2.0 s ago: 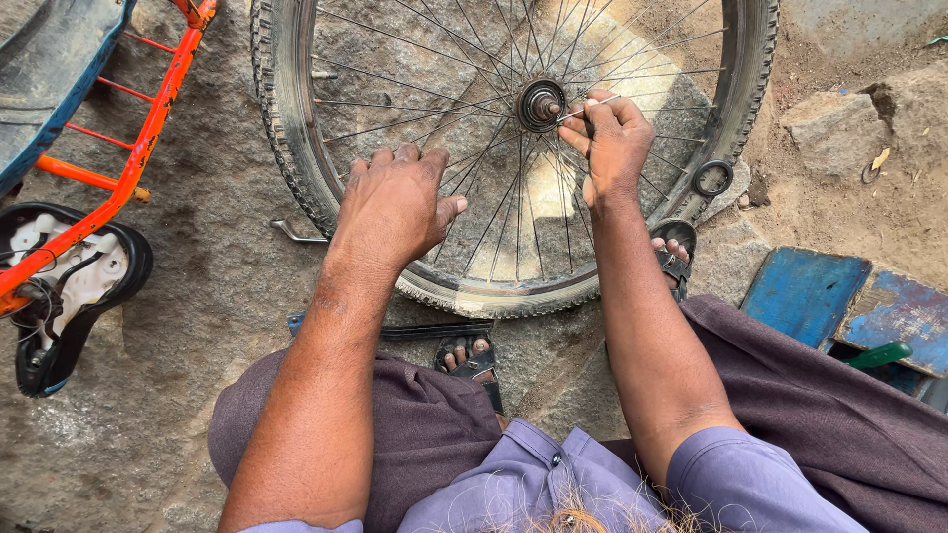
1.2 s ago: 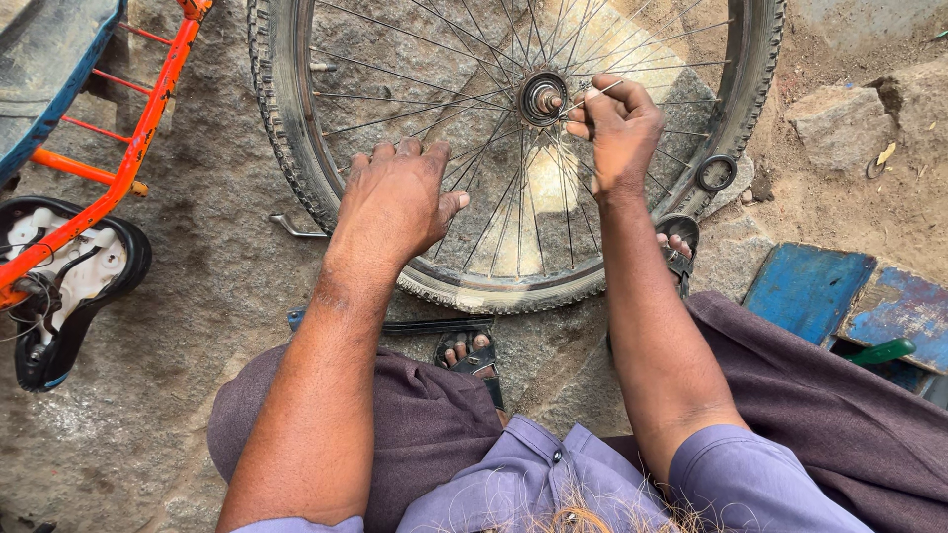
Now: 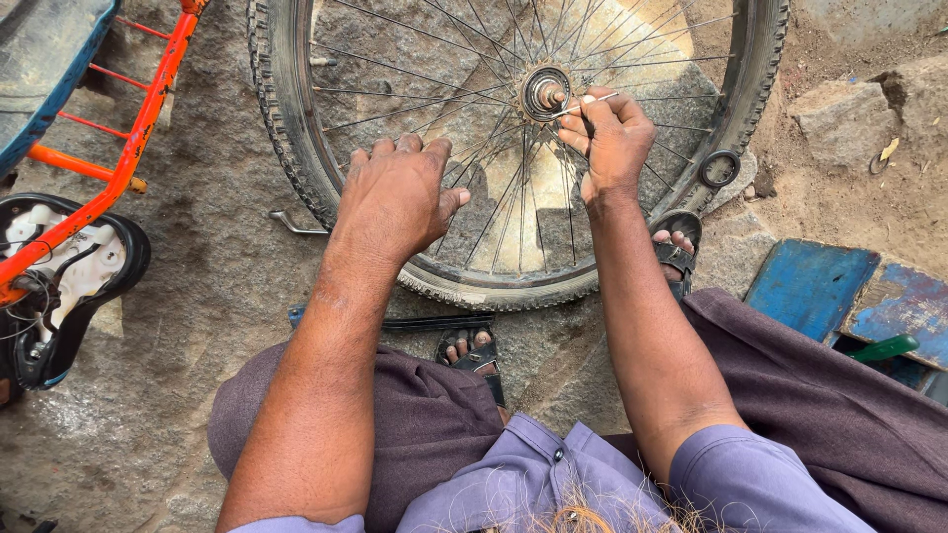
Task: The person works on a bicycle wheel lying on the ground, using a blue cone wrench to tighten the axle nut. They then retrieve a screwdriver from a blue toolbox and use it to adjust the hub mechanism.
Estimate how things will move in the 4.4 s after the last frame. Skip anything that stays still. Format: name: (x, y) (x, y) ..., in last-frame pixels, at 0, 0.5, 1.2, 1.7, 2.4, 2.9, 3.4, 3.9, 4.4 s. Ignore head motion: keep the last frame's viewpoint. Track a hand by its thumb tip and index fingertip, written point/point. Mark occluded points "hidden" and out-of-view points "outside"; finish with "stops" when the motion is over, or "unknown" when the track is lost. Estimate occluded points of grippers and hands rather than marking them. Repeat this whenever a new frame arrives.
thin metal pick: (585, 104) (585, 104) (564, 128) (564, 120) (583, 99) (576, 95) stops
right hand: (590, 98)/(590, 93) (589, 101)/(592, 92) (551, 132)/(559, 119) (552, 127)/(558, 119) (580, 99)/(587, 94) (572, 99)/(579, 94) stops

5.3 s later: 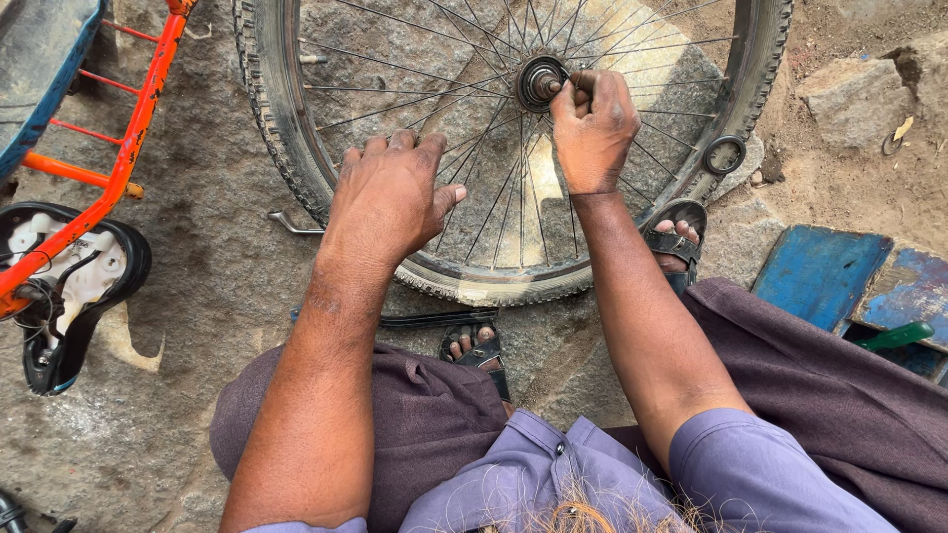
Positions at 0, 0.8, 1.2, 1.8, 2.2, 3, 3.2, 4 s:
thin metal pick: (570, 81) (567, 73) (572, 67) (594, 35) (596, 40) (576, 45) stops
right hand: (567, 88)/(577, 84) (567, 77)/(574, 69) (564, 69)/(565, 55) (583, 35)/(592, 27) (578, 41)/(589, 33) (561, 47)/(568, 36) stops

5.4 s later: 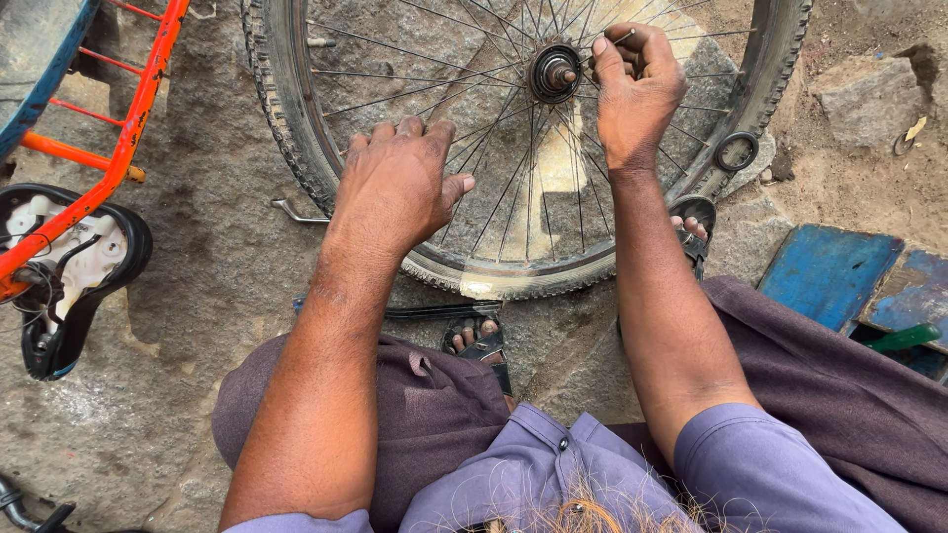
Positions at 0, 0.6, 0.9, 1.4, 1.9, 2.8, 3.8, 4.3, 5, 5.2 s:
thin metal pick: (613, 43) (611, 44) (608, 45) (599, 41) (609, 35) (584, 111) (561, 113) stops
right hand: (603, 41)/(611, 37) (600, 43)/(607, 35) (598, 41)/(608, 35) (582, 41)/(593, 30) (598, 32)/(604, 27) (572, 106)/(575, 102) (549, 116)/(556, 108) (563, 114)/(573, 108) (555, 113)/(567, 111) (555, 113)/(565, 112)

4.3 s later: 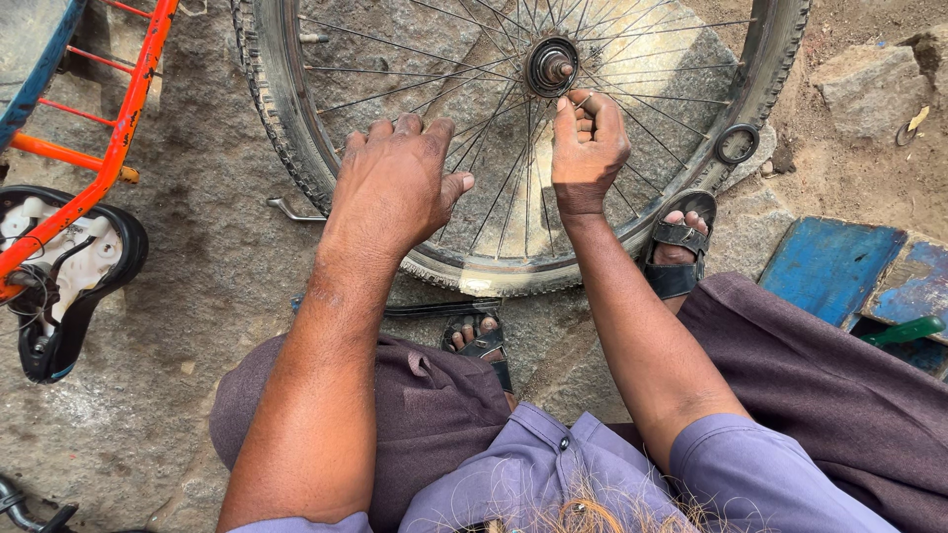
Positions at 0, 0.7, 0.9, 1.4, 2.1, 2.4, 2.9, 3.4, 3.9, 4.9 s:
thin metal pick: (576, 104) (570, 106) (569, 103) (570, 86) (597, 83) (595, 75) (589, 68) (595, 64) (588, 72) (595, 74)
left hand: (469, 184)/(442, 134) (470, 187)/(443, 130) (469, 186)/(444, 132) (471, 185)/(442, 135) (468, 185)/(444, 132) (471, 186)/(445, 131) (470, 185)/(447, 125) (474, 174)/(448, 127) (476, 178)/(452, 114) (476, 177)/(452, 115)
right hand: (562, 103)/(573, 97) (555, 102)/(567, 99) (554, 102)/(565, 100) (564, 96)/(567, 102) (588, 78)/(592, 80) (585, 69)/(592, 72) (582, 67)/(589, 68) (587, 60)/(592, 62) (582, 69)/(587, 73) (592, 74)/(598, 75)

